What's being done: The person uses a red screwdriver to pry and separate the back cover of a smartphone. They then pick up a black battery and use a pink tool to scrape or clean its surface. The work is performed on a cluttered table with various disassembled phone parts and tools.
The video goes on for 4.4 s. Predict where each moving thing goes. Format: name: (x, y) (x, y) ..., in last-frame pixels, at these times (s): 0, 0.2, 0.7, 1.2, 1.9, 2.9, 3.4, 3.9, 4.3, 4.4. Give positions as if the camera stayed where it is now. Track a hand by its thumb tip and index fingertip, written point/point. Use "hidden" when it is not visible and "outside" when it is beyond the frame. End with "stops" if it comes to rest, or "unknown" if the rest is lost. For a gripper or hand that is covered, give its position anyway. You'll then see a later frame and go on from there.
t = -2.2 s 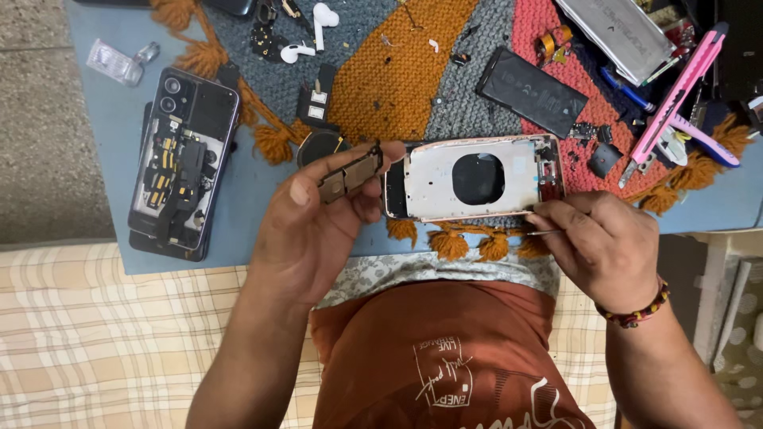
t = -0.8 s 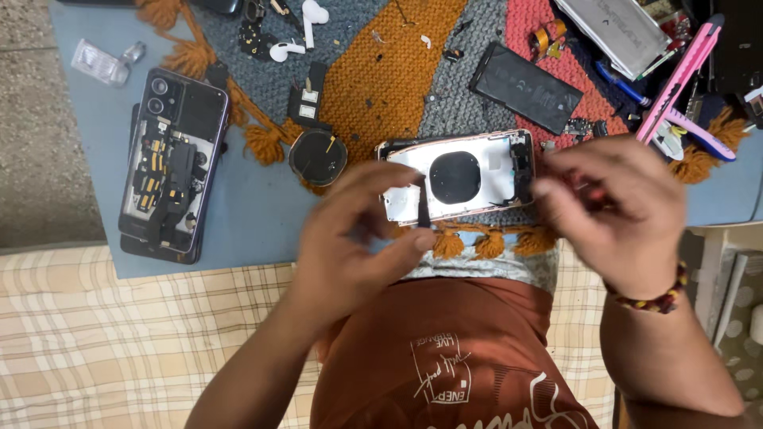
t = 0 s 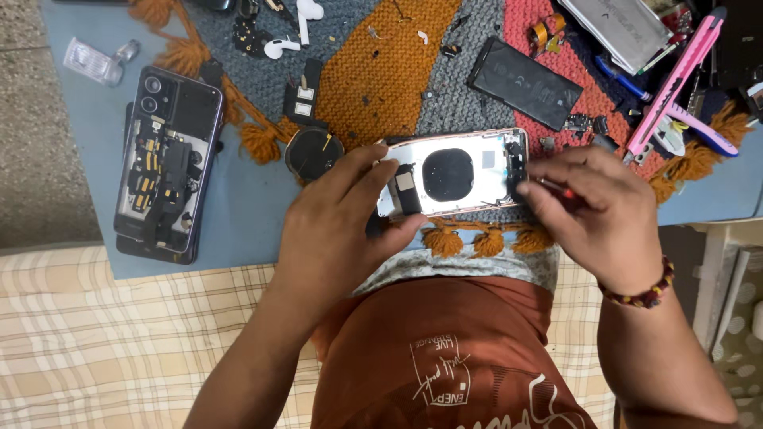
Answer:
rose-gold phone housing: (451, 174) (451, 174) (452, 175) (451, 173) (454, 172) (463, 172) (461, 172) (462, 170) stops
red screwdriver: (568, 193) (558, 178) (576, 164) (534, 187) (589, 170) (650, 190) (587, 177) (544, 193) (530, 189) (529, 189)
left hand: (416, 221)/(391, 165) (416, 218)/(389, 162) (416, 213)/(397, 158) (416, 210)/(402, 159) (466, 236)/(461, 159) (474, 214)/(456, 141) (474, 211)/(454, 138) (480, 210)/(459, 138) (488, 220)/(465, 136) (488, 217)/(465, 137)
right hand: (522, 190)/(533, 173) (517, 172)/(530, 147) (537, 158)/(539, 148) (498, 187)/(501, 162) (579, 191)/(587, 134) (624, 186)/(617, 169) (563, 168)/(592, 167) (545, 197)/(570, 206) (529, 195)/(552, 208) (529, 196)/(551, 208)

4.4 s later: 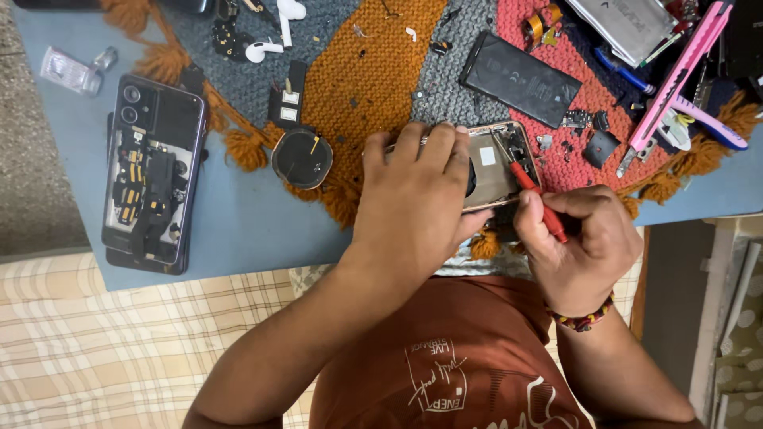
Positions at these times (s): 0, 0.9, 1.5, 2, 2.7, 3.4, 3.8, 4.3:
red screwdriver: (529, 188) (530, 187) (530, 183) (530, 180) (523, 178) (527, 174) (525, 177) (530, 173)
left hand: (485, 219)/(460, 135) (485, 219)/(464, 134) (469, 216)/(464, 131) (469, 219)/(465, 131) (467, 217)/(461, 133) (469, 220)/(462, 133) (477, 221)/(457, 134) (476, 222)/(453, 139)
right hand: (529, 196)/(552, 209) (534, 188)/(557, 204) (519, 192)/(546, 200) (534, 185)/(546, 185) (524, 181)/(532, 172) (530, 171)/(535, 168) (516, 180)/(526, 159) (522, 169)/(533, 154)

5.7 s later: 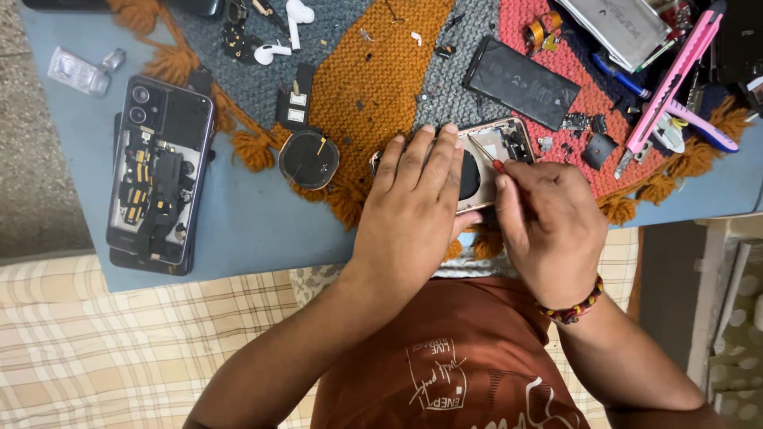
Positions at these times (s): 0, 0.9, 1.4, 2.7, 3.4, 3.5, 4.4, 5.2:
right hand: (502, 178)/(505, 163) (501, 179)/(510, 167) (498, 183)/(505, 170) (502, 181)/(511, 169) (501, 179)/(512, 168) (500, 180)/(511, 169) (489, 184)/(491, 170) (488, 186)/(502, 163)

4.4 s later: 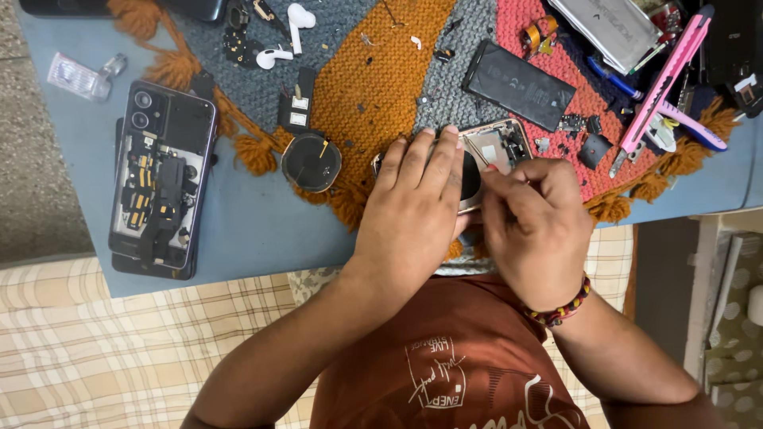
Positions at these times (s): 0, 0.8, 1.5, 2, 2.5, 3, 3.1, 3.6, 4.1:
red screwdriver: (494, 174) (501, 175) (493, 172) (493, 173) (496, 172) (499, 171) (499, 171) (506, 174) (640, 339)
right hand: (489, 184)/(492, 169) (489, 186)/(502, 163) (491, 187)/(495, 168) (490, 191)/(494, 166) (495, 186)/(496, 164) (499, 183)/(499, 163) (499, 182)/(499, 164) (506, 182)/(510, 166) (622, 301)/(623, 283)

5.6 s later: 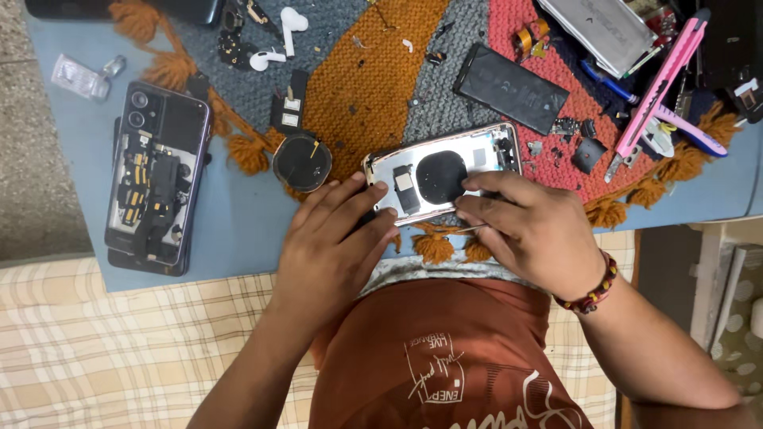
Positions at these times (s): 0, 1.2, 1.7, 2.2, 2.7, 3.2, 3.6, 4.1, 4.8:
left hand: (392, 234)/(390, 216) (394, 234)/(377, 214) (393, 235)/(376, 214) (372, 217)/(355, 189) (364, 197)/(357, 169) (365, 196)/(383, 198) (358, 194)/(381, 196) (355, 189)/(373, 181) (358, 191)/(370, 183)

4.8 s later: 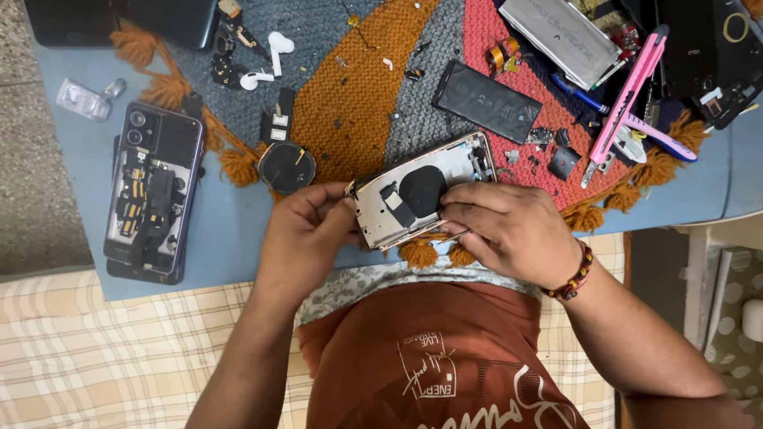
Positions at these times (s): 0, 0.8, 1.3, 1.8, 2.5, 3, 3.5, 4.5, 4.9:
red screwdriver: (469, 231) (468, 231) (467, 230) (468, 230) (482, 236) (484, 232) (484, 232) (485, 239) (478, 237)
left hand: (349, 200)/(361, 193) (359, 190)/(367, 183) (355, 205)/(345, 181) (397, 264)/(380, 235) (387, 246)/(381, 222) (387, 242)/(371, 208) (380, 234)/(372, 217) (386, 240)/(364, 219) (375, 244)/(361, 234)
right hand: (459, 233)/(447, 217) (455, 234)/(444, 216) (450, 233)/(442, 215) (454, 233)/(446, 218) (466, 223)/(455, 207) (459, 219)/(456, 205) (461, 220)/(455, 202) (462, 227)/(453, 212) (454, 232)/(448, 218)

